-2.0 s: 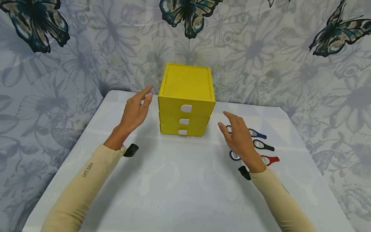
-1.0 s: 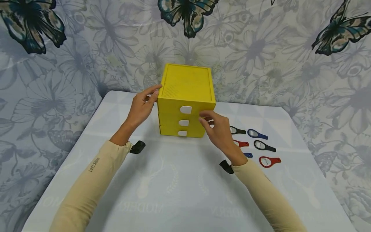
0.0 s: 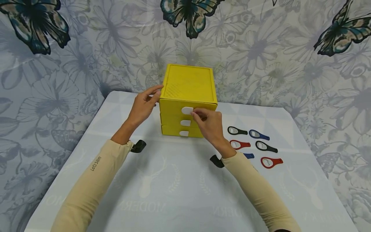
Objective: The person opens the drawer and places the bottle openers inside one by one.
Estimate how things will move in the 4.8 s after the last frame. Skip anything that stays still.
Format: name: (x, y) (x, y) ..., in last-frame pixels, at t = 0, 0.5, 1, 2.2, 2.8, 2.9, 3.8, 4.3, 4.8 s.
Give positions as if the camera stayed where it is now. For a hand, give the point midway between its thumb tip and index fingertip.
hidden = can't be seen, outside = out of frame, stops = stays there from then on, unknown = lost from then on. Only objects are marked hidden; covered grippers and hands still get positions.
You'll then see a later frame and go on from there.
yellow plastic drawer with white handle: (188, 109) (187, 114) (187, 119) (186, 124) stops
right hand: (191, 113) (192, 123) (191, 134) (193, 150) (215, 161) (219, 161) (237, 162) stops

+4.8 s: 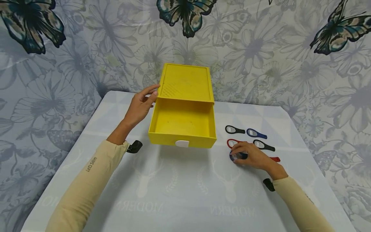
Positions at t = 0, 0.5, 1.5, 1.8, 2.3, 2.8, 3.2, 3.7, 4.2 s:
blue bottle opener: (239, 156) (243, 146) (236, 127) (229, 120) (202, 115) (184, 115) (172, 117) (167, 122) (171, 125)
right hand: (233, 160) (237, 149) (230, 132) (222, 126) (195, 122) (177, 122) (164, 123) (158, 127) (168, 121)

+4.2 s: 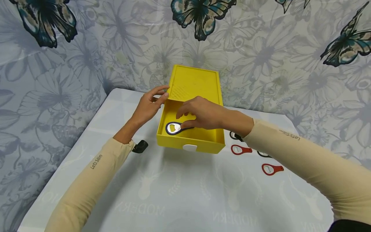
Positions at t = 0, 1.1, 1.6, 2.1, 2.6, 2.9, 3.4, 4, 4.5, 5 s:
red bottle opener: (272, 169) (272, 169) (272, 169) (272, 169) (272, 169) (273, 168) (272, 168) (267, 154) (261, 141) (256, 130)
right hand: (178, 124) (232, 125) (244, 141) (252, 153) (263, 168) (265, 172) (266, 172) (261, 156) (254, 143) (249, 132)

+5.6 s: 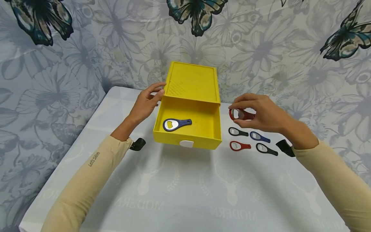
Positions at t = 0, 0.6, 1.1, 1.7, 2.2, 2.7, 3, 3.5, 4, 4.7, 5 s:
yellow plastic drawer with white handle: (188, 124) (188, 124) (188, 124) (188, 124) (188, 124) (188, 124) (188, 124) (188, 124) (188, 124) (190, 116) (190, 113)
red bottle opener: (241, 115) (222, 107) (205, 108) (199, 114) (196, 118) stops
right hand: (235, 117) (214, 109) (196, 110) (192, 116) (197, 116) (208, 128) (207, 141) (196, 155) (192, 150) (193, 130) (194, 124)

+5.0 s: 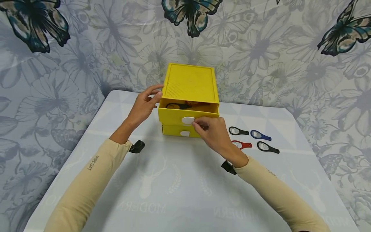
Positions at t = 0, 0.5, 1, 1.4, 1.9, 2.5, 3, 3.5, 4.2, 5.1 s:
yellow plastic drawer with white handle: hidden (187, 122) (187, 122) (187, 122) (187, 122) (187, 124) (186, 127) (185, 131) (185, 135) (186, 137)
right hand: (192, 125) (193, 116) (192, 115) (192, 124) (190, 124) (190, 127) (191, 135) (190, 144) (190, 155) (198, 164)

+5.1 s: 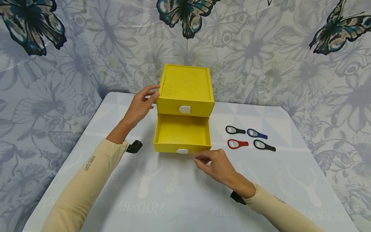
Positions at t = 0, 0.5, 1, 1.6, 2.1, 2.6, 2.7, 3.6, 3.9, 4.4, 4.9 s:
red bottle opener: (237, 144) (237, 144) (237, 144) (237, 144) (237, 144) (237, 144) (236, 144) (234, 142) (233, 139) (227, 132) (216, 128)
right hand: (194, 162) (208, 162) (224, 153) (235, 147) (234, 148) (233, 148) (233, 149) (231, 146) (230, 142) (224, 136) (214, 134)

